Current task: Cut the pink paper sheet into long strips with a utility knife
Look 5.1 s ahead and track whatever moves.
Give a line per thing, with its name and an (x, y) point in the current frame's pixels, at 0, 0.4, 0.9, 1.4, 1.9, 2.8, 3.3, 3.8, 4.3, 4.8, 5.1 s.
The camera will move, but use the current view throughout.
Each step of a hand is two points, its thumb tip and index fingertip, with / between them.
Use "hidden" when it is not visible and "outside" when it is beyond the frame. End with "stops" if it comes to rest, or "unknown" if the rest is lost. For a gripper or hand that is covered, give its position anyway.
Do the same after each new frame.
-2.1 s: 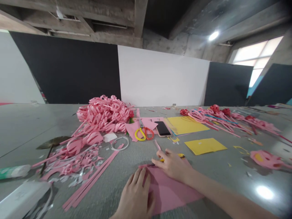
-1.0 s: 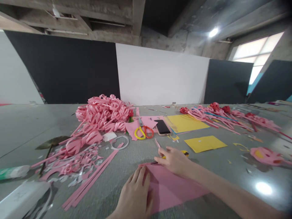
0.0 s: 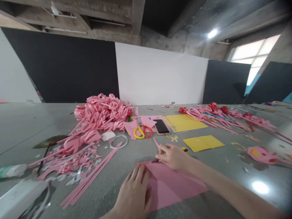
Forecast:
yellow and black utility knife: (168, 155) (172, 164) (171, 170) (172, 170) (171, 171) (171, 172) (171, 171) (169, 160) (161, 159) stops
left hand: (147, 191)/(150, 173) (148, 189)/(149, 175) (145, 168)/(148, 163) (151, 160)/(152, 160) (150, 160)/(150, 160) (149, 158)/(147, 160) (141, 181)/(146, 175) (142, 185)/(146, 174) stops
right hand: (161, 158)/(160, 158) (161, 144)/(159, 149) (161, 147)/(159, 153) (160, 148)/(158, 154) (160, 149)/(158, 156) (160, 150)/(157, 156) (159, 150)/(157, 156) (157, 150)/(153, 152) (156, 162)/(144, 159) stops

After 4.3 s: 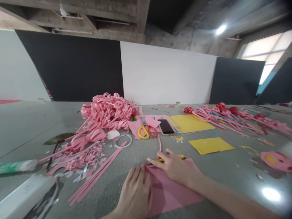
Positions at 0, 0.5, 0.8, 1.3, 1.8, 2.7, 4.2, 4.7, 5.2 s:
yellow and black utility knife: (166, 160) (167, 161) (166, 160) (167, 159) (167, 159) (169, 158) (176, 173) (179, 175) (179, 174)
left hand: (147, 186)/(151, 174) (146, 186)/(150, 175) (146, 187)/(150, 174) (146, 188)/(151, 175) (145, 188)/(150, 175) (146, 188)/(150, 176) (147, 172)/(156, 170) (146, 172)/(154, 164) (145, 172)/(153, 168)
right hand: (160, 163)/(149, 159) (160, 164)/(150, 160) (160, 163)/(150, 160) (161, 162)/(151, 160) (162, 162)/(152, 160) (163, 161)/(154, 161) (162, 154)/(156, 154) (164, 159)/(158, 159) (164, 159)/(158, 158)

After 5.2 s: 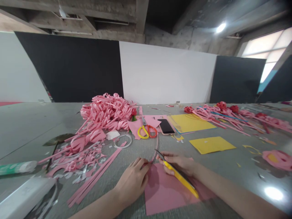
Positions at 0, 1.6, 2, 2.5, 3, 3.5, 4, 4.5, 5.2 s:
yellow and black utility knife: (179, 175) (200, 145) (199, 145) (186, 150) (175, 144) (185, 154) (176, 160) stops
pink paper sheet: (173, 186) (66, 74) (122, 171) (129, 180) (133, 166) (137, 167) (137, 166) (139, 167) (142, 162)
left hand: (145, 173)/(153, 168) (109, 123)/(118, 125) (163, 169)/(167, 169) (168, 201)/(169, 172) (159, 195)/(167, 175) (163, 193)/(164, 172) (164, 203)/(168, 195) (150, 184)/(156, 176) (142, 176)/(136, 177)
right hand: (164, 159)/(158, 159) (190, 128)/(183, 126) (188, 128)/(181, 127) (178, 137)/(171, 136) (169, 146)/(163, 141) (174, 152)/(170, 150) (171, 163)/(166, 162) (169, 163)/(166, 163) (171, 161)/(167, 160)

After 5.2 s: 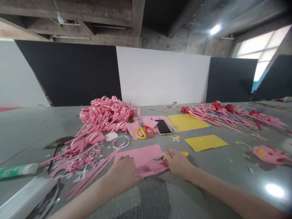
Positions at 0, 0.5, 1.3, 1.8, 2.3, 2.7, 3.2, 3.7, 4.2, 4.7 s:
yellow and black utility knife: (172, 156) (172, 156) (180, 155) (179, 160) (180, 161) (180, 162) (181, 160) (192, 157) (180, 175) (170, 166)
pink paper sheet: (139, 161) (139, 161) (133, 163) (133, 163) (133, 163) (133, 163) (133, 163) (133, 162) (137, 163) (140, 164)
long pink paper strip: hidden hidden (130, 183) (130, 183) (130, 183) (130, 183) (130, 183) (131, 184) (131, 182) (136, 181)
left hand: (139, 173)/(133, 175) (154, 182)/(153, 166) (160, 190)/(162, 168) unknown
right hand: (167, 159)/(163, 159) (167, 159)/(163, 158) (168, 160)/(172, 161) (166, 167)/(169, 166) (165, 167)/(168, 167) (166, 168)/(167, 167) (168, 168)/(171, 167) (176, 161)/(182, 164) (165, 149)/(167, 161) (169, 144)/(167, 149)

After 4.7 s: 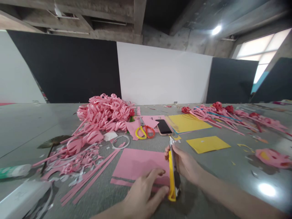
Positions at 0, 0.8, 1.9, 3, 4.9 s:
yellow and black utility knife: (173, 170) (166, 165) (181, 157) stops
pink paper sheet: (141, 167) (143, 168) (165, 167) (171, 169) (171, 169)
long pink paper strip: (138, 186) (142, 187) (126, 189) (103, 172) (99, 176)
left hand: (167, 194)/(170, 176) (166, 186)/(167, 187) (150, 208)/(142, 192) (140, 165)/(127, 163) (153, 179)/(158, 159)
right hand: (172, 146)/(169, 151) (168, 154)/(166, 151) (164, 187)/(165, 178) (125, 145)/(123, 146) unknown

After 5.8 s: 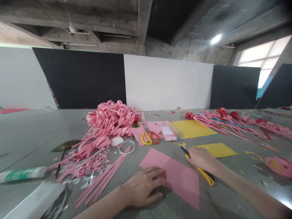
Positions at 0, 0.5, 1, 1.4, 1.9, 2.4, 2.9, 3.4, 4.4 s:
pink paper sheet: (172, 174) (157, 168) (158, 167) (158, 167) (159, 167) (158, 168) (158, 168) (157, 168) (155, 167)
left hand: (162, 196)/(169, 184) (160, 189)/(164, 181) (159, 183)/(159, 186) (152, 179)/(154, 182) (151, 177)/(151, 182) (147, 178)/(145, 184) (146, 178)/(146, 184) (147, 178)/(150, 175) (177, 212)/(164, 179)
right hand: (189, 156)/(191, 156) (165, 176)/(161, 165) (163, 186)/(160, 177) (163, 180)/(162, 179) (163, 178)/(162, 179) (165, 176)/(166, 180) (165, 177)/(166, 179) (163, 180)/(168, 177) (169, 178)/(173, 179)

